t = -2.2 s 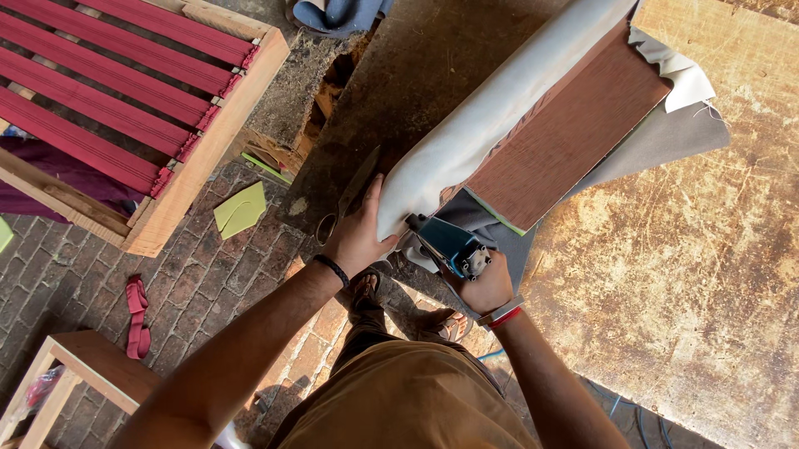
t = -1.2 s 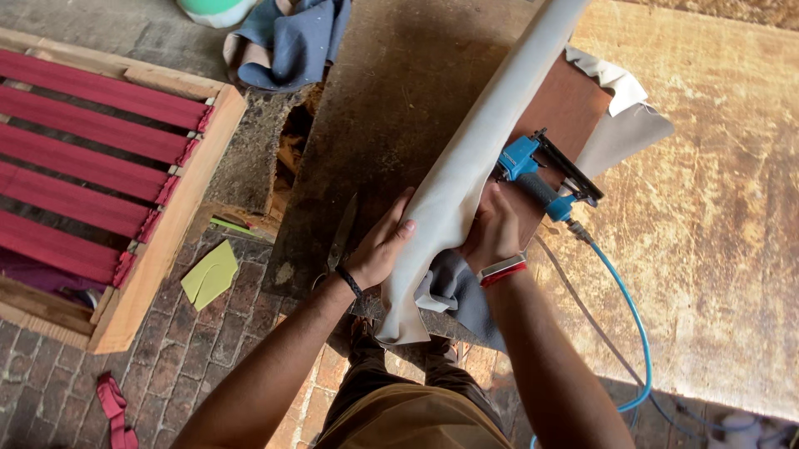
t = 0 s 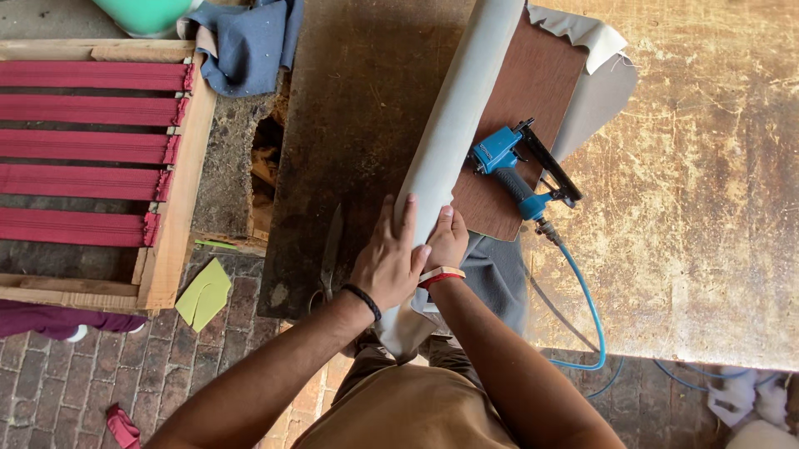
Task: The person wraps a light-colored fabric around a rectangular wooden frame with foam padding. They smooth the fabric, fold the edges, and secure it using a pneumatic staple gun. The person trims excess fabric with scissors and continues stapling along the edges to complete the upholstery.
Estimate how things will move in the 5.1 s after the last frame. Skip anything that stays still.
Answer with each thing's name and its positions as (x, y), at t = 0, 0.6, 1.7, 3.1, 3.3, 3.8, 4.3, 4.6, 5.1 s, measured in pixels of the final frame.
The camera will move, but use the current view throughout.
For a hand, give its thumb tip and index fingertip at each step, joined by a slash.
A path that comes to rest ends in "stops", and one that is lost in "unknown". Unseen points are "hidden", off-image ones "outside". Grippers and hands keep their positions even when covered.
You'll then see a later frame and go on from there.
padded wooden frame covered in light fabric: (481, 143) (482, 129) (476, 150) (456, 138) (467, 132) (477, 113) (487, 129) (454, 137) (435, 136)
blue pneumatic staple gun: (524, 172) (517, 157) (486, 245) (587, 240) (586, 246) stops
left hand: (424, 244)/(404, 195) (407, 212)/(408, 146) (405, 232)/(404, 158) (404, 210)/(368, 160) (399, 242)/(357, 195) (416, 255)/(380, 201) (465, 188)/(423, 125) (413, 176)/(389, 133) (368, 226)/(339, 193)
right hand: (450, 207)/(433, 205) (485, 167)/(506, 135) (450, 241)/(455, 230) (565, 253)/(579, 221) (536, 227)/(538, 215) (394, 204)/(384, 183) (447, 67)/(450, 60) (406, 103)/(404, 70) (482, 158)/(525, 124)

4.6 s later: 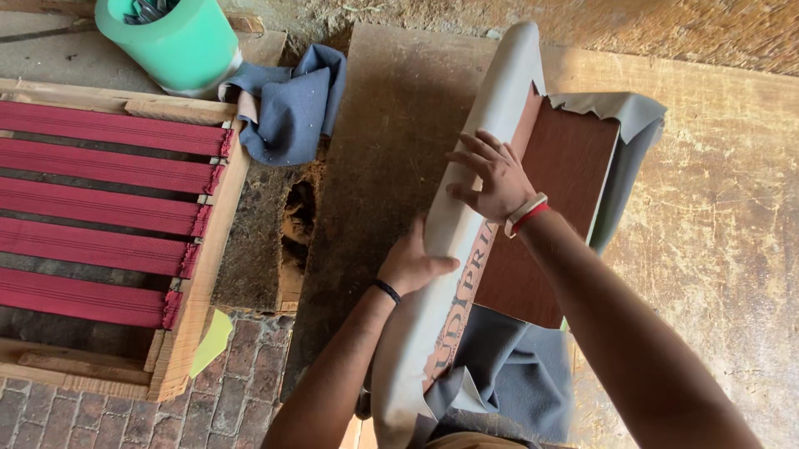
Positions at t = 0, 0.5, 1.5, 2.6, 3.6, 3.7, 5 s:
padded wooden frame covered in light fabric: (499, 224) (476, 218) (501, 286) (482, 288) (464, 265) (462, 270) (468, 264)
large metal scissors: hidden hidden (355, 337) (481, 392) (447, 394) (447, 390) (445, 399)
left hand: (456, 262)/(428, 210) (400, 303)/(368, 262) (362, 358)/(364, 341) (360, 406)/(357, 392) (369, 377)/(366, 379) (357, 371)/(354, 372) (387, 398)/(396, 391)
right hand: (452, 188)/(451, 154) (525, 244)/(567, 211) (435, 417)/(430, 403) (522, 388)/(541, 380) (489, 383)/(513, 378) (491, 377)/(514, 374) (479, 399)/(502, 395)

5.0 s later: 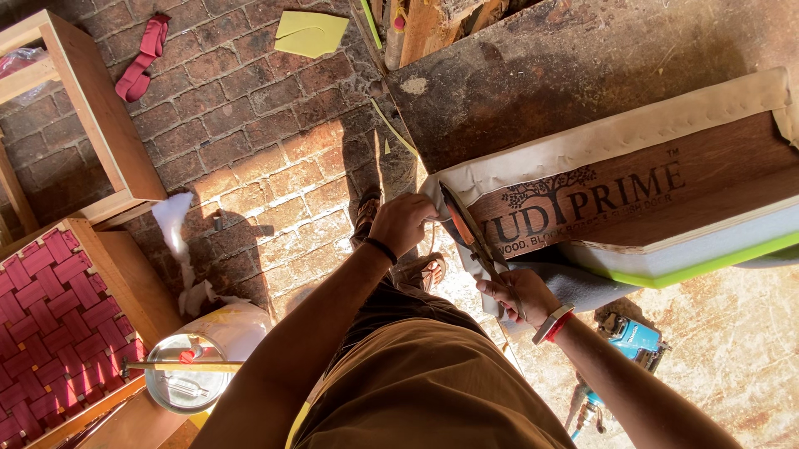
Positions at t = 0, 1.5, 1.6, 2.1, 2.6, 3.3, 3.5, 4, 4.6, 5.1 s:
padded wooden frame covered in light fabric: (630, 190) (628, 185) (629, 187) (629, 187) (705, 231) (725, 316) (701, 323) (665, 337) (677, 345) (679, 342)
large metal scissors: (479, 249) (460, 173) (463, 169) (493, 104) (507, 141) stops
small gray fabric scrap: hidden (428, 181) (403, 170) hidden hidden (397, 228) stops
left hand: (419, 213)/(432, 216) (407, 169)/(405, 164) (384, 149)/(381, 142) (408, 196)/(410, 191) (481, 207)/(488, 179) (489, 254)/(512, 262) (490, 272)/(503, 285) (489, 302)/(494, 319) (472, 309)/(498, 315) (483, 315)/(500, 310)
right hand: (481, 284)/(493, 302) (489, 195)/(504, 175) (493, 188)/(505, 176) (532, 133)/(535, 107) (512, 253)/(567, 239) (490, 295)/(526, 287) (447, 283)/(494, 304) (460, 319)/(472, 328) (474, 316)/(480, 325) (494, 320)/(504, 329)

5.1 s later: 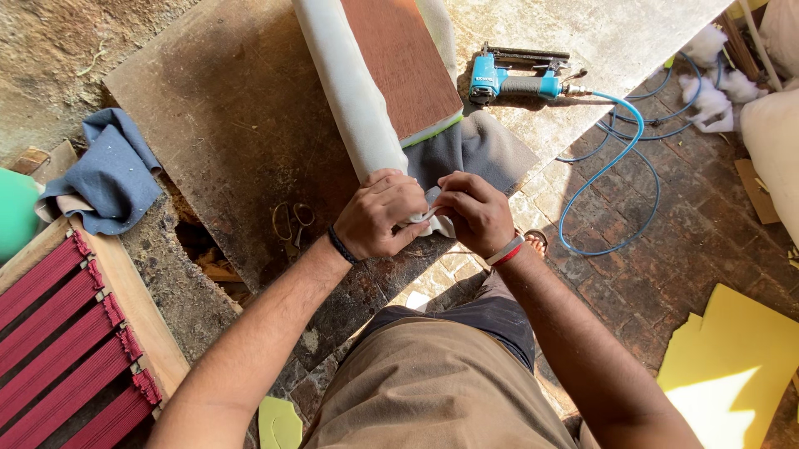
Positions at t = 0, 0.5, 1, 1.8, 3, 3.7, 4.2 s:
padded wooden frame covered in light fabric: (377, 81) (373, 69) (369, 56) (368, 32) (385, 95) (382, 89) (367, 61)
blue pneumatic staple gun: (518, 77) (518, 77) (518, 77) (493, 68) (483, 219) (474, 204) (508, 137)
left hand: (432, 224)/(422, 211) (428, 210)/(421, 192) (417, 195)/(386, 137) (379, 181)/(350, 126) (380, 177)/(323, 110) (377, 171)/(323, 111) (373, 173)/(302, 133)
right hand: (438, 210)/(440, 200) (424, 198)/(425, 187) (413, 187)/(408, 179) (478, 102)/(487, 58) (462, 238)/(448, 237) (449, 228)/(434, 228) (507, 159)/(505, 127)

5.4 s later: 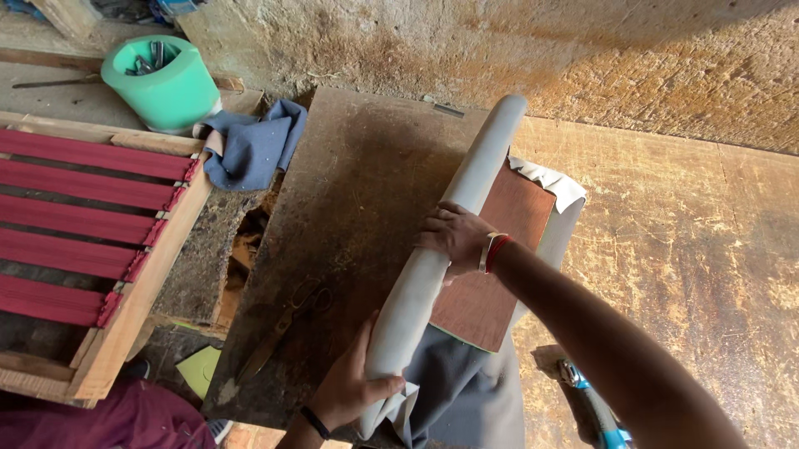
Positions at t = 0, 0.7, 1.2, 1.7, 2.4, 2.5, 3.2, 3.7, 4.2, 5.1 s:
padded wooden frame covered in light fabric: (468, 256) (429, 218) (507, 169) (439, 319) (440, 340) (445, 336) (433, 343) (433, 332) (436, 327) (494, 328)
left hand: (398, 374)/(373, 315) (280, 255)/(322, 230) (355, 263)/(339, 208) (347, 343)/(319, 313) (339, 389)/(328, 339) (289, 394)/(315, 352) (318, 420)/(312, 366) (322, 383)/(327, 364) (322, 374)/(327, 357) (365, 359)/(360, 336)
right hand: (444, 277)/(411, 243) (501, 194)/(501, 141) (556, 181)/(540, 173) (478, 343)/(487, 334) (515, 245)/(501, 235) (515, 245)/(503, 234) (382, 307)/(390, 325) (332, 442)/(327, 389) (336, 408)/(332, 382) (403, 390)/(409, 359)

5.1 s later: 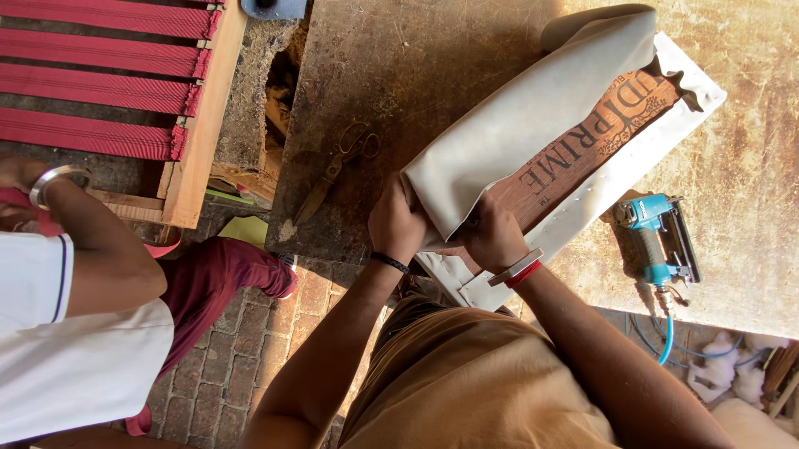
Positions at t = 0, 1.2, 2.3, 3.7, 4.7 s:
padded wooden frame covered in light fabric: (562, 162) (546, 148) (558, 151) (552, 149) (548, 148)
blue pneumatic staple gun: (657, 241) (648, 224) (482, 271) (632, 223) (592, 191)
left hand: (416, 200)/(411, 177) (415, 215)/(396, 186) (429, 227)/(419, 191) (408, 206)/(402, 179) (413, 192)/(402, 179)
right hand: (456, 229)/(462, 200) (594, 228)/(626, 208) (462, 274)/(463, 259) (604, 216)/(608, 213) (501, 191)/(506, 173)

